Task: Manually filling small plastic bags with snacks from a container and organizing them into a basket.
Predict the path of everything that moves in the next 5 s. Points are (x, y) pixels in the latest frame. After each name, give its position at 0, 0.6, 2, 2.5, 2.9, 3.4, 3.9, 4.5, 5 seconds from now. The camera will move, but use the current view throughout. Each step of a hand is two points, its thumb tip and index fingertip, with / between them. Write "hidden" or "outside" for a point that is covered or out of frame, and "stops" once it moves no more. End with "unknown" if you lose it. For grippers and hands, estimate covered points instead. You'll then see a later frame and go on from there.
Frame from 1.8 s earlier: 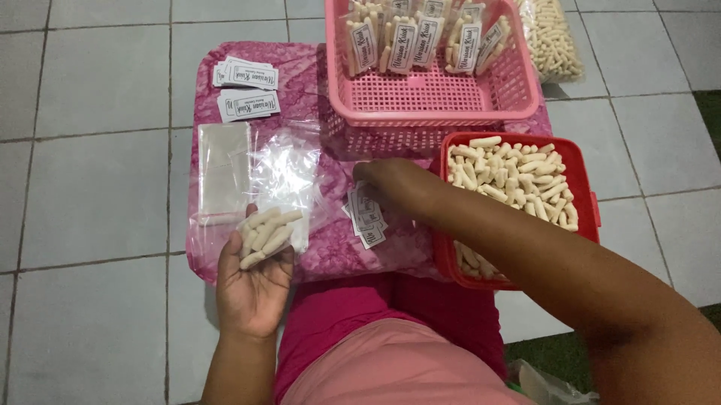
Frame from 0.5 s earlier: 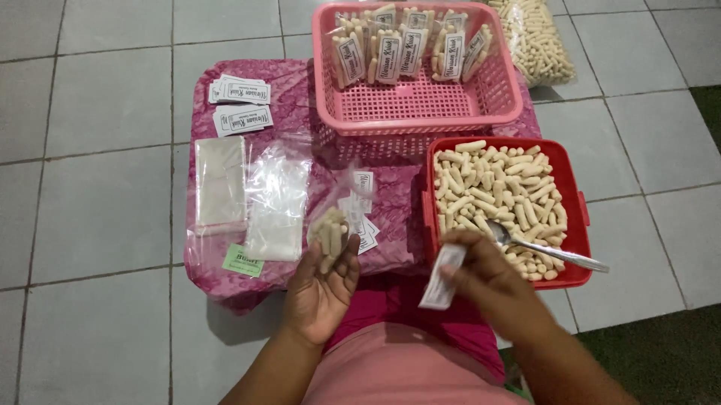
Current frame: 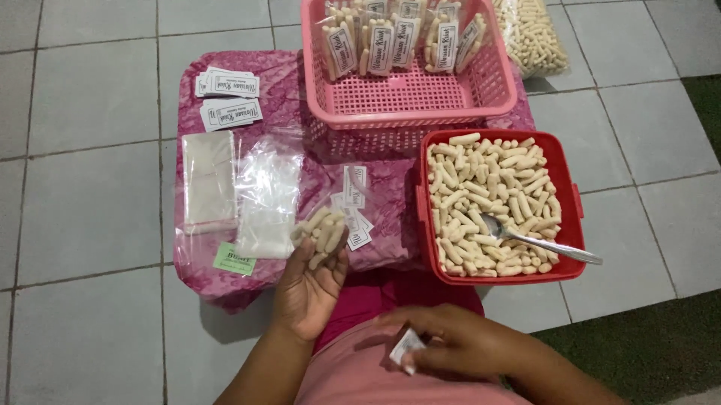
small clear bag of snacks: (322, 231) (350, 239) (357, 237) (366, 243) (367, 242) (368, 244) (375, 245) (375, 246) (381, 248)
white printed paper label: (407, 350) (464, 197) (398, 215) (408, 222) (410, 226) (413, 237) (403, 244) (396, 243) (397, 247)
left hand: (307, 242)/(324, 220) (334, 246)/(350, 231) (356, 259)/(353, 222) (360, 267)/(358, 231) (362, 263)/(357, 227) (366, 265)/(357, 230) (366, 263)/(366, 226) (343, 244)/(366, 222) (345, 243)/(369, 223)
right hand: (413, 355)/(381, 322) (461, 191)/(444, 174) (433, 208)/(419, 192) (444, 206)/(430, 192) (433, 224)/(422, 205) (439, 224)/(427, 216) (426, 228)/(425, 223) (458, 247)/(432, 243) (450, 248)/(428, 246)

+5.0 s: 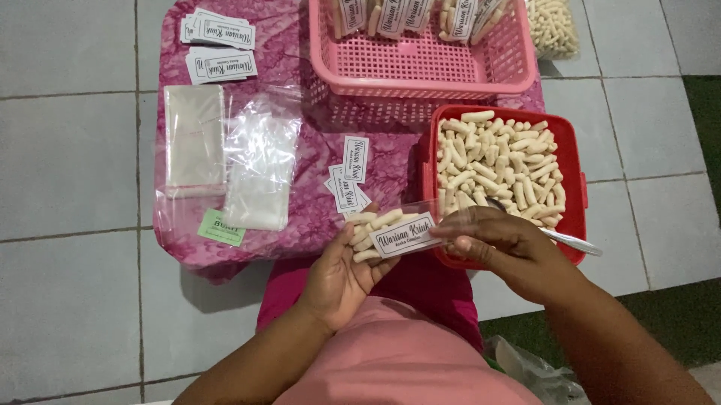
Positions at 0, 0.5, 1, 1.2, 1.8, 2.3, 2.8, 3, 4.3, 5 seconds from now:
small clear bag of snacks: (385, 234) (389, 236) (388, 238) (389, 243) (397, 257) (422, 245) (412, 240) (412, 241) (399, 258) (408, 252)
white printed paper label: (404, 235) (392, 236) (383, 241) (385, 246) (383, 253) (411, 242) hidden hidden (383, 250) hidden
left hand: (346, 226)/(371, 206) (344, 225)/(374, 207) (374, 249)/(376, 209) (380, 252)/(382, 214) (376, 251)/(397, 221) (423, 307)/(416, 217) (413, 260)/(417, 233) (421, 265)/(418, 235) (399, 267)/(410, 222) (407, 259)/(406, 231)
right hand: (461, 240)/(437, 236) (446, 259)/(422, 237) (441, 274)/(420, 248) (439, 280)/(419, 258) (462, 284)/(434, 252) (465, 270)/(465, 250) (446, 263)/(441, 221) (433, 261)/(429, 220) (430, 271)/(427, 234) (434, 266)/(434, 231)

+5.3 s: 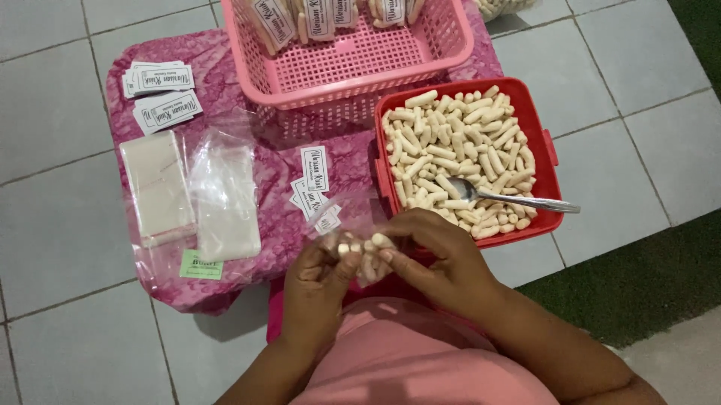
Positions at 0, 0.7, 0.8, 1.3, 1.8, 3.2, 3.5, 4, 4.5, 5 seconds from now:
small clear bag of snacks: (362, 252) (371, 255) (370, 256) (370, 263) (370, 263) (375, 272) (380, 272) (379, 264) (379, 265) (384, 259)
left hand: (355, 260)/(357, 242) (368, 272)/(365, 244) (370, 272)/(364, 240) (352, 252)/(365, 241) (361, 255)/(368, 241) (352, 255)/(352, 244) (348, 263)/(352, 247) (348, 273)/(342, 219) (356, 259)/(354, 245) (357, 252)/(362, 234)
right hand: (390, 261)/(375, 230) (391, 255)/(377, 237) (389, 256)/(380, 243) (393, 248)/(385, 233) (382, 261)/(376, 222) (397, 254)/(391, 228) (408, 253)/(399, 244) (415, 255)/(409, 255) (410, 252)/(403, 243) (411, 248)/(414, 238)

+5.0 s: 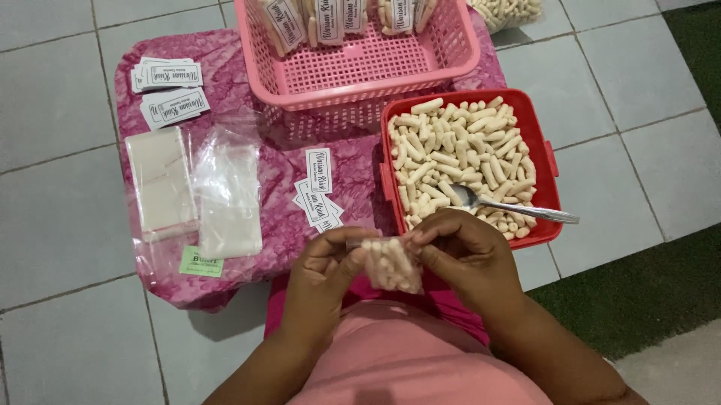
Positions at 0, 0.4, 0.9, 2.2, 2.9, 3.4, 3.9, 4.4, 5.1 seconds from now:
small clear bag of snacks: (390, 264) (383, 271) (352, 315) (383, 278) (380, 277) (406, 220) (370, 35) (307, 52) (299, 48)
white printed paper label: hidden hidden (364, 318) (389, 283) (381, 282) (378, 155) (375, 41) (310, 60) (301, 56)
left hand: (363, 256)/(368, 238) (348, 244)/(356, 237) (356, 265)/(381, 224) (370, 262)/(369, 258) (373, 277)/(371, 271) (313, 254)/(308, 248) (368, 299)/(374, 275) (337, 281)/(347, 260) (308, 147)/(320, 128)
right hand: (417, 254)/(421, 244) (413, 262)/(421, 217) (404, 289)/(399, 270) (396, 265)/(396, 255) (403, 280)/(398, 264) (445, 201)/(440, 212) (396, 4)/(398, 4) (304, 22)/(303, 20) (297, 15)/(298, 11)

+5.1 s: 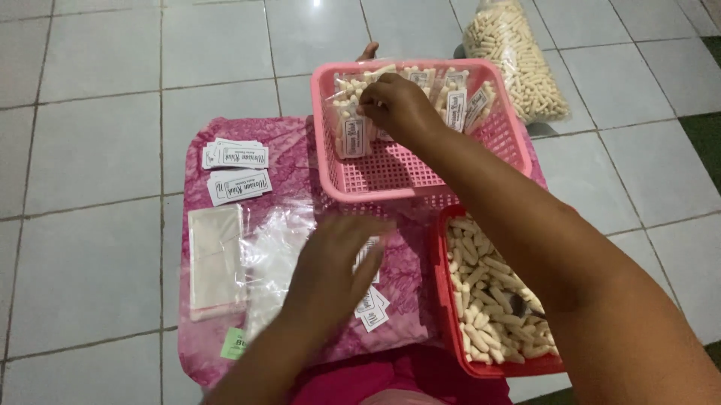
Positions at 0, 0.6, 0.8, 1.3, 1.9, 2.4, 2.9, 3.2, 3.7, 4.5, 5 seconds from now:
empty clear plastic bag: hidden hidden hidden hidden hidden (285, 276) (285, 276) (286, 277) (283, 282) (292, 269) (402, 349)
left hand: (380, 247)/(390, 226) (384, 173)/(368, 180) (382, 175)/(367, 179) (370, 178)/(364, 185) (389, 173)/(384, 170) (267, 280)/(257, 260) (279, 294)/(258, 269) (252, 292)/(236, 257) (250, 288)/(250, 270) (267, 310)/(254, 316) (351, 397)/(340, 386)
right hand: (363, 110)/(364, 106) (361, 113)/(361, 103) (362, 113)/(361, 104) (374, 118)/(368, 99) (435, 138)/(425, 128) (586, 309)/(580, 303) outside outside/(562, 404) outside outside (432, 380)/(428, 283)

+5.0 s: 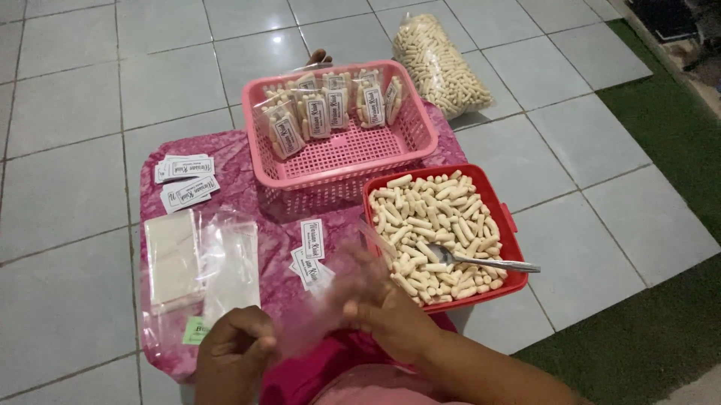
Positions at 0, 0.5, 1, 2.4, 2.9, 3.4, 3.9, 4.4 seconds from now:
empty clear plastic bag: (321, 298) (306, 274) (311, 292) (369, 255) (345, 299) (344, 298) (343, 299) (343, 292)
left hand: (272, 343)/(267, 340) (254, 287)/(247, 279) (261, 295)/(265, 294) (395, 329)/(389, 278) (345, 305)/(347, 304) (340, 302)/(345, 307) (343, 300)/(352, 303) (337, 299)/(339, 296)
right hand: (342, 315)/(343, 240) (343, 277)/(345, 270) (352, 277)/(349, 270) (428, 296)/(414, 286) (402, 295)/(409, 282) (388, 304)/(388, 290) (395, 301)/(387, 278) (401, 305)/(399, 293)

